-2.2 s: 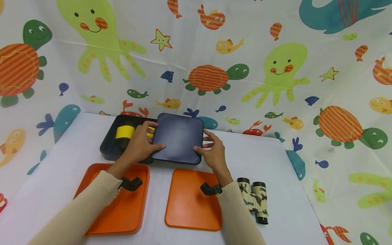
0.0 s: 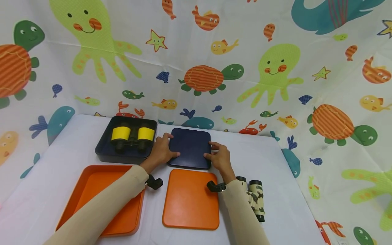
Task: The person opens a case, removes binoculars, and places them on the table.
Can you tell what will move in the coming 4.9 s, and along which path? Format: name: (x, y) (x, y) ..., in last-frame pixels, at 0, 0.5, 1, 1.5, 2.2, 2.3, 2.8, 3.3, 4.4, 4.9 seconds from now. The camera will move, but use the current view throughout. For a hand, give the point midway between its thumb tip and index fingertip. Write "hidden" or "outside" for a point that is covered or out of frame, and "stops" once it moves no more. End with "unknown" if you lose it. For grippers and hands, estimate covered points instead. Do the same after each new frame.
left hand: (171, 145) (172, 146) (176, 145) (159, 135) (124, 131) (123, 133) (121, 134) (121, 136) (117, 136) (116, 132)
right hand: (203, 148) (203, 149) (202, 144) (192, 138) (153, 134) (148, 134) (134, 134) (134, 136) (135, 135) (136, 131)

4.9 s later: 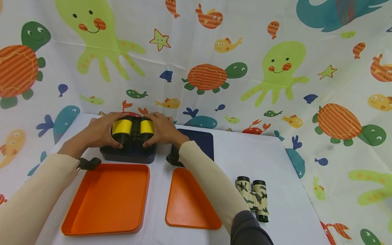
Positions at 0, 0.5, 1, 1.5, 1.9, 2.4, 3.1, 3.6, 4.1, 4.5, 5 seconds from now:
yellow and black binoculars: (134, 131) (143, 132) (158, 134) (174, 139) (187, 141) (200, 138) (215, 141) (223, 143) (232, 146) (236, 149) (238, 152)
left hand: (120, 131) (129, 132) (144, 134) (161, 138) (175, 140) (188, 137) (204, 140) (212, 141) (222, 144) (226, 146) (228, 149)
right hand: (139, 130) (148, 131) (163, 135) (179, 140) (191, 143) (206, 139) (221, 144) (230, 145) (238, 148) (241, 150) (242, 152)

